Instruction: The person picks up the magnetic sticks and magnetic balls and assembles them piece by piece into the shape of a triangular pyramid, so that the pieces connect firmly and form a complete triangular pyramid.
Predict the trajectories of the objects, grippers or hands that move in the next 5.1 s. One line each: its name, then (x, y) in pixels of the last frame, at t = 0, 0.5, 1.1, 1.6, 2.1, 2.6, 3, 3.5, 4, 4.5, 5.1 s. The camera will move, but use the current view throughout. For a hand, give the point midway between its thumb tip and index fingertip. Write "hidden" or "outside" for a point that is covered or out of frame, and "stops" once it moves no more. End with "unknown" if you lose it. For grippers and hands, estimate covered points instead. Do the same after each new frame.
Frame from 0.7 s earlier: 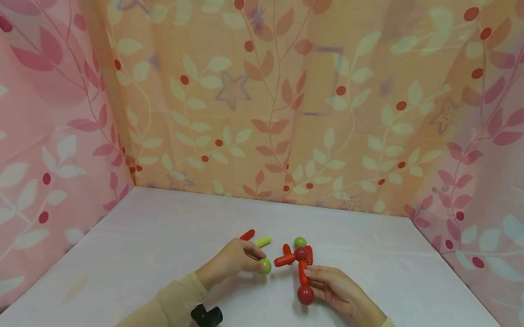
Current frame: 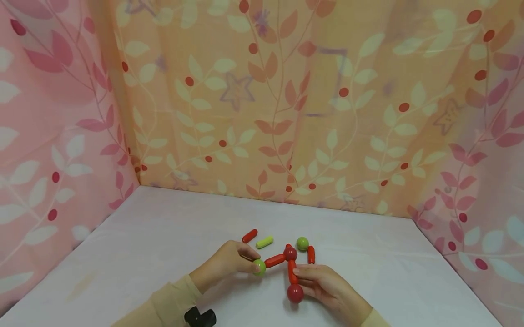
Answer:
red magnetic ball: (291, 253) (278, 251) (272, 250) stops
red magnetic ball: (295, 293) (288, 288) (289, 282) stops
red magnetic stick: (275, 261) (265, 260) stops
red magnetic stick: (292, 272) (283, 269) (280, 265) stops
red magnetic stick: (250, 235) (250, 235) (250, 235) (250, 235) (250, 235) (251, 235) (250, 236) (242, 245) (244, 257) (262, 275) (272, 284)
left hand: (260, 267) (251, 271) (249, 274) (244, 245) (245, 232) (246, 236) (244, 240) (235, 250) (236, 262) (252, 280) (264, 290)

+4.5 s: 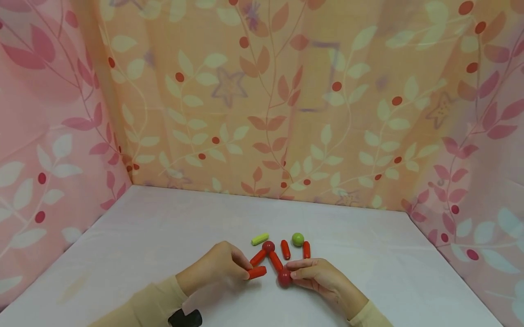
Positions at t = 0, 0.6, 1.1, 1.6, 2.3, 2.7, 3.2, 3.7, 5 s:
red magnetic stick: (256, 272) (266, 281) (268, 280) (269, 282) (266, 282) (265, 282) (265, 279) (267, 272) (266, 273)
left hand: (247, 278) (259, 287) (262, 286) (261, 286) (245, 267) (245, 268) stops

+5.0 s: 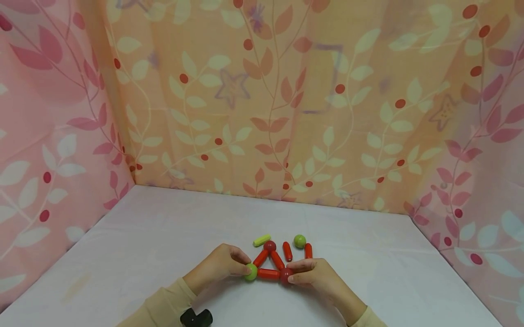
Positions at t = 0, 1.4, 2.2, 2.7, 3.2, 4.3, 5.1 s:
lime green magnetic stick: (262, 240) (262, 240) (262, 240) (262, 240) (253, 244) (249, 246) (248, 245)
left hand: (249, 272) (253, 240) (259, 242) (259, 244) (249, 247) (244, 249) (244, 249)
right hand: (286, 275) (317, 248) (311, 252) (308, 254) (308, 255) (304, 250) (304, 251)

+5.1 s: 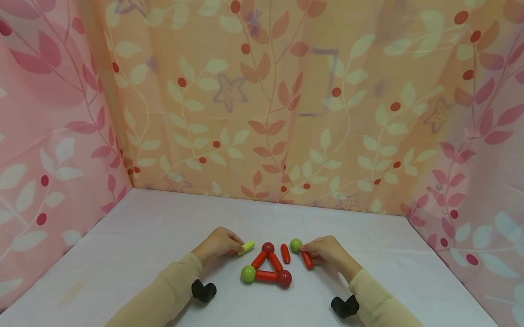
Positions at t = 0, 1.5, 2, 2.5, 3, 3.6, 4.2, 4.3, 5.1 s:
lime green magnetic stick: (246, 247) (245, 244) (249, 247) (253, 251) (254, 254) stops
red magnetic stick: (307, 259) (297, 253) (292, 255) (287, 257) (286, 259) (283, 261) stops
green magnetic ball: (296, 245) (294, 257) stops
left hand: (242, 251) (241, 249) (246, 252) (249, 257) (251, 261) (254, 263) (254, 261) (253, 258) (247, 248)
right hand: (302, 252) (293, 242) (287, 244) (283, 247) (281, 250) (281, 251) (282, 246) (285, 243) (290, 239)

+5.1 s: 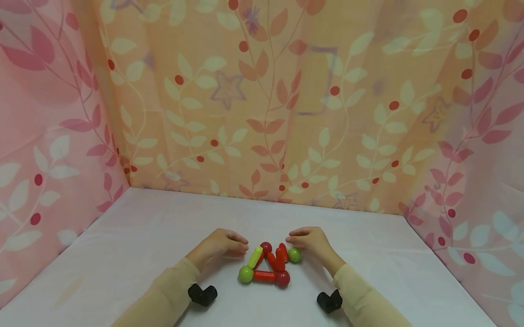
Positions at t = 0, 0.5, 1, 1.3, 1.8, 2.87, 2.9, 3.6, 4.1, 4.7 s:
red magnetic stick: (284, 251) (284, 251) (284, 252) (284, 253) (285, 250) (280, 236) (280, 236) (270, 242) stops
left hand: (245, 247) (249, 248) (254, 250) stops
right hand: (288, 238) (285, 243) (281, 246) (281, 246) (279, 242) (280, 230) (279, 230) (271, 238) (269, 239) (274, 250)

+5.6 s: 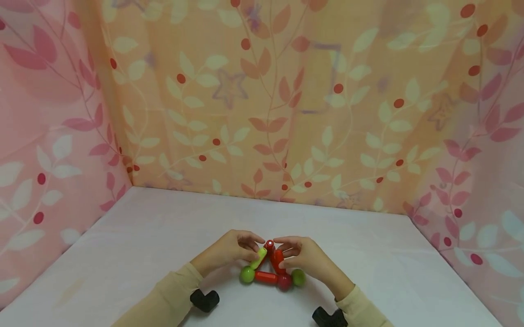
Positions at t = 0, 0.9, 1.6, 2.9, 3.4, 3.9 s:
left hand: (260, 251) (261, 254) (261, 256) (262, 256) (256, 257) (247, 268)
right hand: (274, 254) (272, 257) (270, 257) (270, 257) (280, 259) (296, 269)

